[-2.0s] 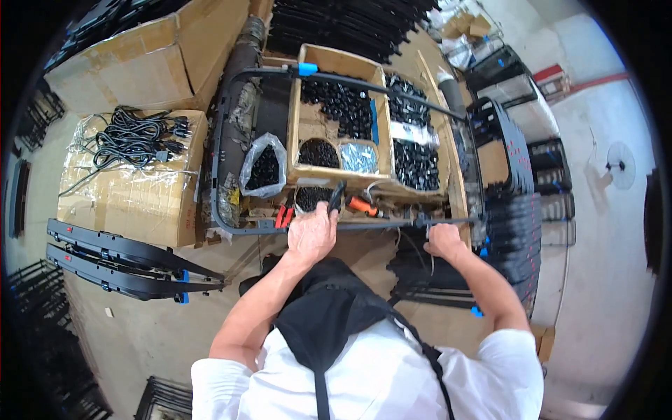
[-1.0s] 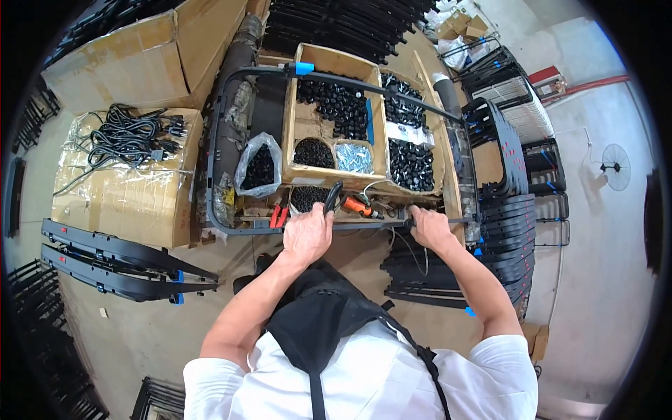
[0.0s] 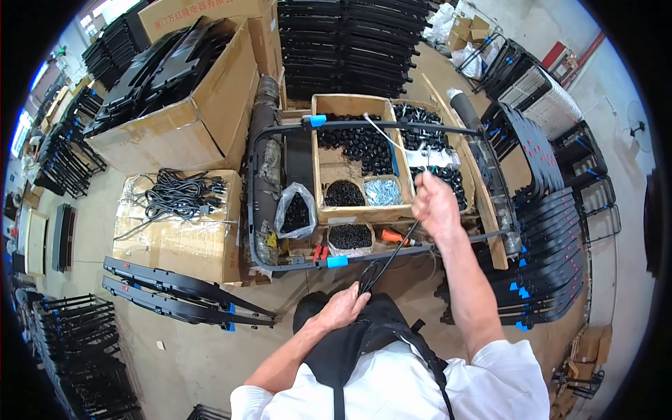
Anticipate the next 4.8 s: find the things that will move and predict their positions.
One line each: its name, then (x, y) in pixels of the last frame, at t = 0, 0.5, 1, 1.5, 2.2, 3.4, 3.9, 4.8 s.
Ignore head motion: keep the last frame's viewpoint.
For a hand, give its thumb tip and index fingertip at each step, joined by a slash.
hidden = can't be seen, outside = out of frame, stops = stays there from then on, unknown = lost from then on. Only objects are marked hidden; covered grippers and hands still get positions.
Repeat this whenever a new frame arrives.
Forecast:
black power cord: (372, 275) (366, 292) (383, 301) (346, 323) (303, 300) (289, 293) (296, 311) (292, 297)
left hand: (368, 296)/(361, 291) (326, 279)/(325, 257) (375, 288)/(384, 282) (328, 304)/(332, 302) (292, 274)/(298, 275) (288, 318)/(282, 314) (298, 319)/(302, 320) (295, 309)/(302, 308)
right hand: (425, 173)/(416, 184) (419, 247)/(406, 267) (396, 305)/(394, 313) (342, 308)/(334, 315) (314, 297)/(314, 290) (296, 291)/(290, 300) (295, 282)/(309, 287) (283, 212)/(287, 224)

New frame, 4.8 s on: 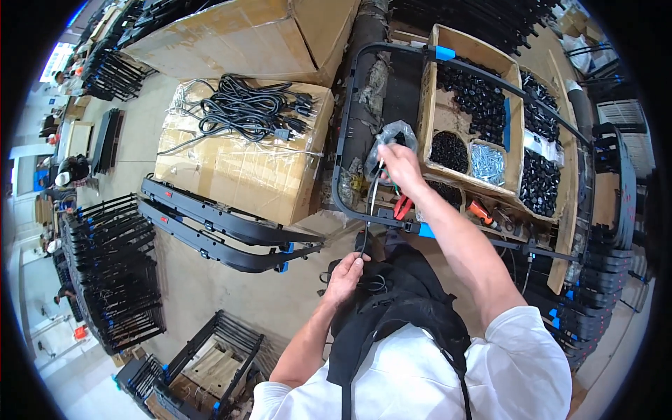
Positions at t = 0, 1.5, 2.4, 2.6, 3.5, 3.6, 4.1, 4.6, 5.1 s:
black power cord: (363, 250) (376, 241) (374, 263) (374, 263) (366, 264) (366, 263) (369, 262) (360, 240) (363, 240)
small black cord clip: hidden hidden hidden (398, 151) (372, 234) stops
left hand: (361, 261)/(369, 262) (373, 227)/(377, 219) (372, 230)/(378, 233) (373, 230)/(378, 233) (368, 226)/(370, 230) (368, 227)/(369, 230) (371, 227)/(374, 234) (368, 238)/(372, 228) (369, 240)/(371, 232)
right hand: (379, 149)/(379, 163) (395, 167)/(396, 168) (392, 166)/(390, 164) (399, 163)/(400, 157) (377, 231)/(373, 227) (374, 231)/(370, 227) (376, 235)/(369, 229) (367, 240)/(362, 232) (377, 232)/(377, 229)

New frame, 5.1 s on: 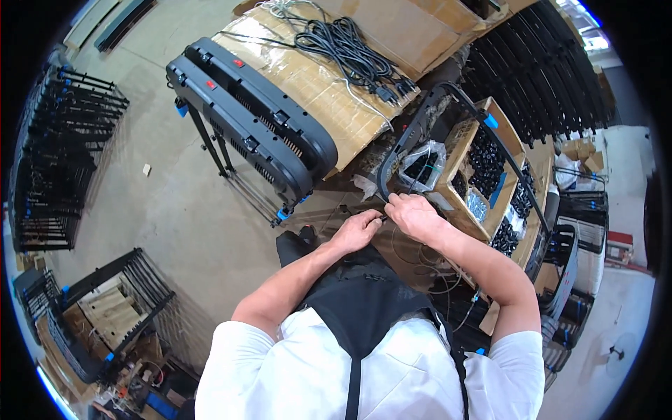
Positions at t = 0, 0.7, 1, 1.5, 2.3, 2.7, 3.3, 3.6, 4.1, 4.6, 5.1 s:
black power cord: (382, 218) (381, 219) (383, 220) (379, 221) (363, 249) (365, 243) (364, 222) stops
red-handled pliers: (404, 208) (404, 208) (404, 208) (404, 208) (384, 240) (384, 243) (385, 247) (388, 247) (383, 236) (379, 239) (380, 255)
left hand: (379, 223)/(379, 217) (378, 221)/(378, 224) (379, 221)/(379, 225) (377, 220)/(375, 226) (375, 221)/(377, 229) (377, 217)/(378, 226) (372, 212)/(373, 217) (390, 191)/(378, 188) (406, 191)/(391, 186) stops
right hand: (396, 218)/(396, 215) (393, 220)/(386, 213) (392, 220)/(391, 216) (389, 235)/(389, 221) (372, 240)/(381, 238) (377, 260)/(391, 239) (370, 266)/(394, 232) (370, 262)/(394, 230) (359, 246)/(389, 224) (356, 245)/(380, 222) (358, 260)/(358, 256)

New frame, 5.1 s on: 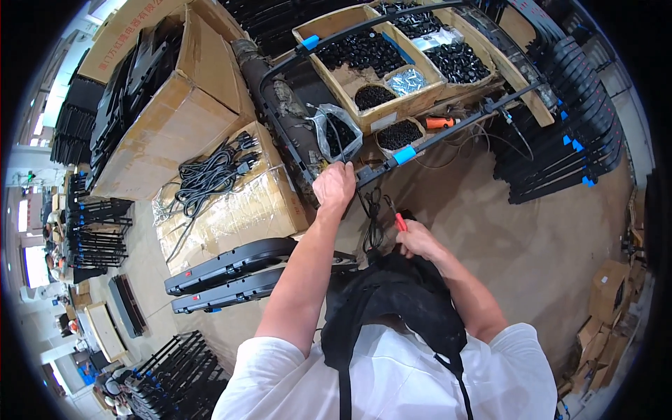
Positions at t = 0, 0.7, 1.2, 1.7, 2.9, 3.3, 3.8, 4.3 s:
red-handled pliers: (398, 218) (378, 181) (382, 168) stops
orange pneumatic screwdriver: (439, 123) (439, 123) (439, 123) (439, 123) (439, 123) (439, 123) (439, 129) (468, 132)
black vented plastic cover: hidden hidden (138, 48) (268, 47) (295, 119) stops
left hand: (351, 163)/(343, 174) (255, 114)/(242, 105) (138, 68)/(132, 52) (338, 121)/(339, 91) (378, 132)/(376, 127) (401, 156)/(410, 144) (402, 149)/(402, 148) (401, 140)/(404, 145)
right hand: (398, 236)/(398, 230) (373, 191)/(373, 191) (429, 145)/(421, 152) (279, 30)/(268, 40) (427, 74)/(419, 72) (467, 165)/(461, 170) (427, 127)/(426, 134) (463, 132)/(455, 130)

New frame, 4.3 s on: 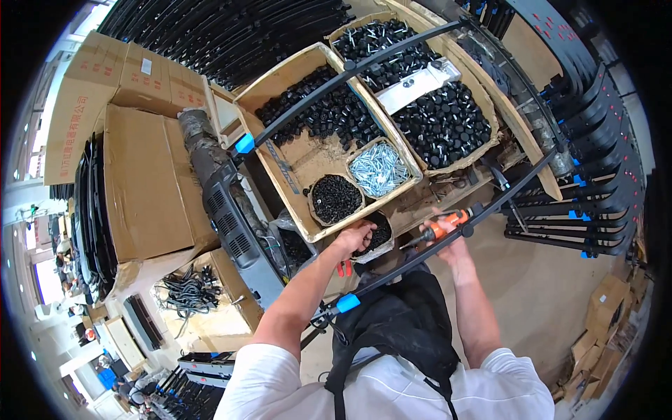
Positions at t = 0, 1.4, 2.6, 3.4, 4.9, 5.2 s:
orange pneumatic screwdriver: (446, 224) (302, 287) (215, 255) (217, 256) (219, 258) (230, 264)
black vented plastic cover: (239, 239) (239, 239) (251, 253) (256, 250) stops
handful of black screws: (368, 235) (292, 280) hidden hidden hidden hidden
left hand: (370, 226)/(375, 230) (271, 272)/(281, 268) (269, 301)/(272, 300) (277, 288)/(273, 292) (281, 301)/(277, 298) (288, 302)/(278, 298)
right hand: (441, 222)/(434, 212) (298, 302)/(276, 272) (218, 274)/(202, 249) (221, 272)/(205, 255) (227, 275)/(212, 260) (235, 281)/(214, 259)

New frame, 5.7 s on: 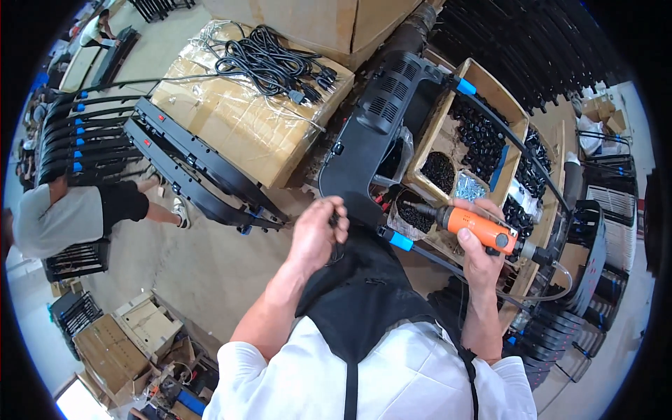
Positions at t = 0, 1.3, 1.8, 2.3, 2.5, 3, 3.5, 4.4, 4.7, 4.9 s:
orange pneumatic screwdriver: (479, 230) (428, 280) (421, 276) (415, 266) (407, 257) (399, 250) (393, 257) (372, 239) (370, 236) (369, 233)
handful of black screws: (335, 219) (369, 254) (368, 251) (371, 252) (368, 258) (359, 256) (351, 241) (344, 242) (342, 241) (338, 244)
left hand: (327, 201)/(338, 202) (373, 235)/(384, 242) (373, 232)/(387, 236) (375, 234)/(386, 241) (373, 240)/(383, 247) (365, 238)/(372, 243) (351, 219)/(359, 224) (341, 219)/(353, 229) stops
right hand: (461, 231)/(476, 200) (406, 282)/(427, 256) (397, 278)/(414, 251) (395, 266)/(409, 240) (388, 257)/(399, 231) (379, 251)/(385, 231) (371, 261)/(380, 231) (354, 240)/(359, 216) (352, 237)/(354, 216) (352, 237)/(353, 214)

